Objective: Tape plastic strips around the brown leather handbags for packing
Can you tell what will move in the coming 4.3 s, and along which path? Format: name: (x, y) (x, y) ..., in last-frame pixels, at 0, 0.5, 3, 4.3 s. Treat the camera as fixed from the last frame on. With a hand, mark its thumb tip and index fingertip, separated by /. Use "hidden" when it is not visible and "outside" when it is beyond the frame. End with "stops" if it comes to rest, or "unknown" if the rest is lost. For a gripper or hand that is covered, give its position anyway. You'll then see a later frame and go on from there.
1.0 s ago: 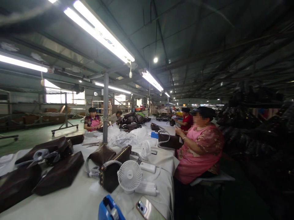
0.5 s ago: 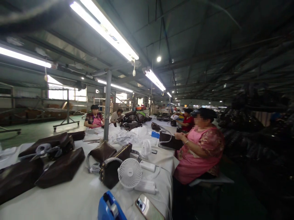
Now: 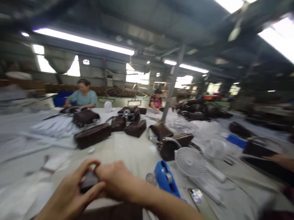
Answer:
coiled plastic-wrapped strap with gold buckle: (90, 181) (73, 149) hidden (95, 191)
right hand: (88, 194)/(90, 181) (71, 162)/(77, 155) unknown

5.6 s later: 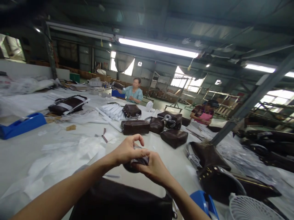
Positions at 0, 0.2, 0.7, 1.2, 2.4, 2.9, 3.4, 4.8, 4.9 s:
brown leather handbag with studded handle: (122, 203) (122, 203) (122, 203) (110, 195) (139, 204) (137, 203) (136, 201) (127, 200) (126, 201)
coiled plastic-wrapped strap with gold buckle: (136, 162) (134, 161) (137, 161) (136, 166) (139, 178) (136, 178) (132, 180) (125, 182) (121, 185)
left hand: (150, 152)/(142, 146) (141, 144)/(133, 142) (109, 152)/(107, 159) (89, 148)/(89, 151) (135, 171)/(135, 176) (130, 181)/(131, 183) (131, 173)/(123, 180) (127, 173)/(122, 181) (127, 173)/(123, 181)
right hand: (133, 164)/(133, 157) (132, 163)/(133, 157) (138, 160)/(140, 163) (136, 167)/(139, 168) unknown

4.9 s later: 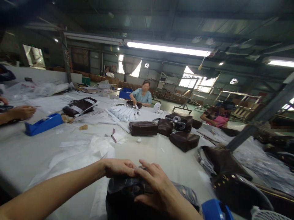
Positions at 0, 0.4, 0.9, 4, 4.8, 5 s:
brown leather handbag with studded handle: (138, 202) (138, 203) (140, 202) (150, 198) (145, 198) (146, 200)
coiled plastic-wrapped strap with gold buckle: (132, 185) (131, 187) (128, 186) (136, 177) (135, 180) (133, 180)
tan cardboard strip: hidden hidden hidden (186, 216) (152, 213) outside
left hand: (138, 174)/(134, 181) (133, 172)/(135, 183) (133, 179)/(129, 178) (133, 166)/(131, 170) (132, 173)/(131, 179) (130, 173)/(129, 174)
right hand: (139, 197)/(138, 168) (139, 184)/(134, 169) (140, 182)/(134, 167) (188, 204)/(182, 203) (152, 205)/(156, 219) (187, 218)/outside

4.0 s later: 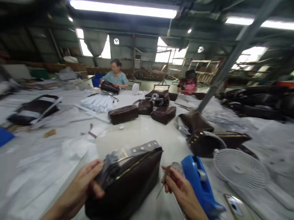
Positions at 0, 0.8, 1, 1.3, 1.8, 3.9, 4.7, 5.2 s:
brown leather handbag with studded handle: (128, 183) (121, 188) (124, 187) (128, 178) (138, 172) (120, 188) (120, 187) (116, 191)
coiled plastic-wrapped strap with gold buckle: (110, 170) (107, 175) (108, 174) (111, 166) (115, 173) (114, 178) (110, 188) (105, 191)
tan cardboard strip: (163, 182) (132, 195) (170, 185) hidden hidden (102, 177) (100, 172) (99, 171)
white plastic wrapping strip: hidden hidden hidden hidden hidden hidden (107, 186) (99, 181)
left hand: (102, 162)/(105, 164) (100, 170)/(104, 174) (100, 171)/(105, 169) (101, 166)/(107, 169) (106, 170)/(109, 174) (109, 177)/(111, 183) (106, 181)/(108, 185) (106, 182)/(109, 190)
right hand: (164, 173)/(160, 172) (130, 188)/(138, 196) (166, 181)/(171, 188) unknown

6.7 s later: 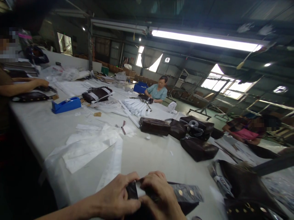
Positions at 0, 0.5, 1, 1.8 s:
brown leather handbag with studded handle: (154, 203) (153, 207) (152, 209) (150, 207)
coiled plastic-wrapped strap with gold buckle: (136, 193) (137, 196) (140, 200) (138, 198)
left hand: (140, 200)/(141, 193) (140, 200)/(141, 192) (144, 191)/(140, 185) (136, 189)/(141, 182)
right hand: (144, 196)/(142, 188) (142, 200)/(142, 189) (151, 190)/(143, 185) (150, 197)/(140, 198)

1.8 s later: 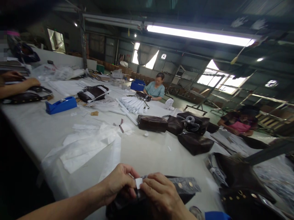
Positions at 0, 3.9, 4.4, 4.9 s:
brown leather handbag with studded handle: (149, 200) (166, 206) (169, 203) (172, 200)
coiled plastic-wrapped strap with gold buckle: (138, 193) (151, 195) (152, 191) (152, 188)
white plastic wrapping strip: (139, 183) (147, 198) (147, 195) (146, 191)
left hand: (135, 185)/(140, 177) (152, 199)/(145, 202) unknown
right hand: (149, 191)/(140, 193) (151, 204)/(148, 217) unknown

